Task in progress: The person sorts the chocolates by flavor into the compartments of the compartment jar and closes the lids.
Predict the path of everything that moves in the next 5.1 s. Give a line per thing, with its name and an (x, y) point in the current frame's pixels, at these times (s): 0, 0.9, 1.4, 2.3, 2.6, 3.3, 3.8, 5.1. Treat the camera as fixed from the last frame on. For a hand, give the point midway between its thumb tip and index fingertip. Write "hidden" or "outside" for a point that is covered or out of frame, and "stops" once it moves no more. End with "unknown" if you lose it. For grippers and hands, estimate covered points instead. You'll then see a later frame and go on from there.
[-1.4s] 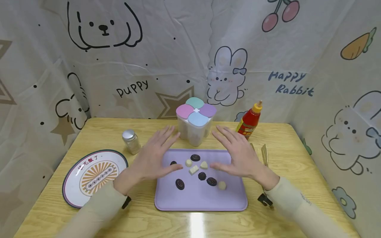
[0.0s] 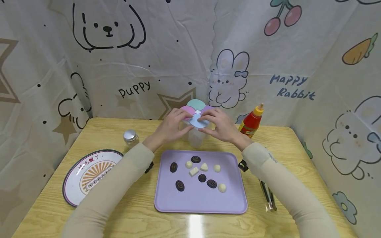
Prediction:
light blue jar lid: (199, 122) (199, 122) (199, 118) (201, 111) stops
metal tongs: (267, 194) (267, 194) (267, 194) (267, 194) (267, 194) (267, 194) (259, 178) (255, 161)
left hand: (193, 123) (192, 123) (193, 121) (194, 112) stops
right hand: (199, 126) (198, 126) (200, 120) (208, 111) (222, 122) (261, 158) (261, 171) (263, 168)

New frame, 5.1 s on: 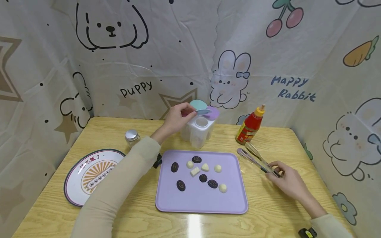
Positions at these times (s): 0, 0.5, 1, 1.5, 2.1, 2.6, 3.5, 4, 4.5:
metal tongs: (259, 161) (254, 164) (242, 173) (238, 173) (239, 171) (239, 152) (220, 126) (221, 126) (231, 134)
round white chocolate: (218, 168) (218, 168) (218, 168) (217, 168) (219, 164) (217, 143) hidden hidden hidden
right hand: (264, 168) (259, 169) (251, 178) (247, 178) (247, 176) (247, 158) (232, 132) (231, 131) (240, 139)

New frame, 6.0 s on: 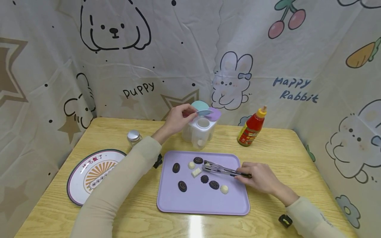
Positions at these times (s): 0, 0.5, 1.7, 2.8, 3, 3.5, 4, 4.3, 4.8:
metal tongs: (227, 171) (231, 167) (226, 125) (249, 153) (249, 166) (250, 189) (249, 192) (248, 190) (248, 179)
triangular white chocolate: (207, 166) (211, 160) (204, 120) hidden hidden hidden hidden hidden hidden
round white chocolate: (224, 189) (224, 189) (224, 189) (224, 189) (224, 189) (224, 189) (224, 189) (225, 184) (225, 173)
right hand: (234, 175) (238, 170) (235, 130) (257, 158) (258, 169) (258, 192) (256, 196) (256, 192) (256, 184)

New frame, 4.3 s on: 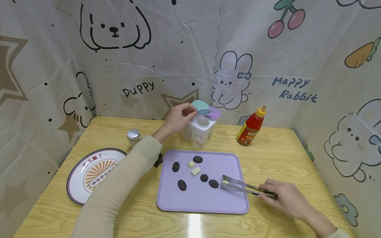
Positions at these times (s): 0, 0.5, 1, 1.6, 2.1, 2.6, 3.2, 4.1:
metal tongs: (248, 188) (247, 178) (244, 175) (248, 181) (247, 185) (246, 167) (231, 130) (232, 132)
round white chocolate: (225, 183) (224, 172) (225, 179) (225, 179) (225, 179) (224, 160) hidden hidden
right hand: (256, 191) (256, 183) (252, 179) (256, 185) (254, 188) (254, 171) (240, 137) (240, 137)

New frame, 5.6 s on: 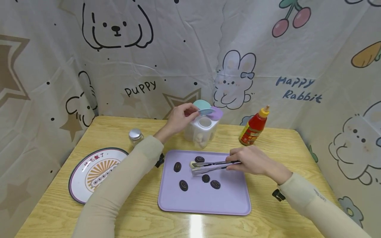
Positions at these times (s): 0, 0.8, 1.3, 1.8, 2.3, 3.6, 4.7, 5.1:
metal tongs: (217, 165) (220, 165) (221, 166) (220, 165) (231, 147) (232, 132) (214, 163) (213, 164)
rectangular white chocolate: (197, 171) (197, 169) (199, 169) (200, 167) (209, 144) hidden hidden hidden
right hand: (226, 166) (232, 166) (230, 166) (230, 166) (242, 150) (240, 136) (221, 164) (220, 165)

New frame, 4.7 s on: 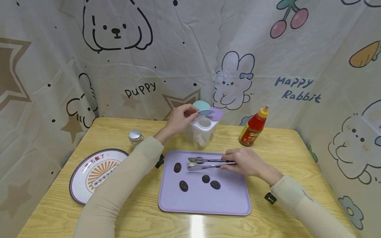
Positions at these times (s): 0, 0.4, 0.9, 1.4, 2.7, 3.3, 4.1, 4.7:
metal tongs: (214, 163) (213, 164) (215, 165) (226, 146) (233, 126) (262, 149) (272, 163) (271, 164)
small swirled white chocolate: (192, 164) (191, 165) (193, 165) (202, 144) hidden hidden hidden hidden
right hand: (221, 165) (220, 166) (223, 167) (236, 151) (242, 131) (268, 154) (278, 166) (277, 168)

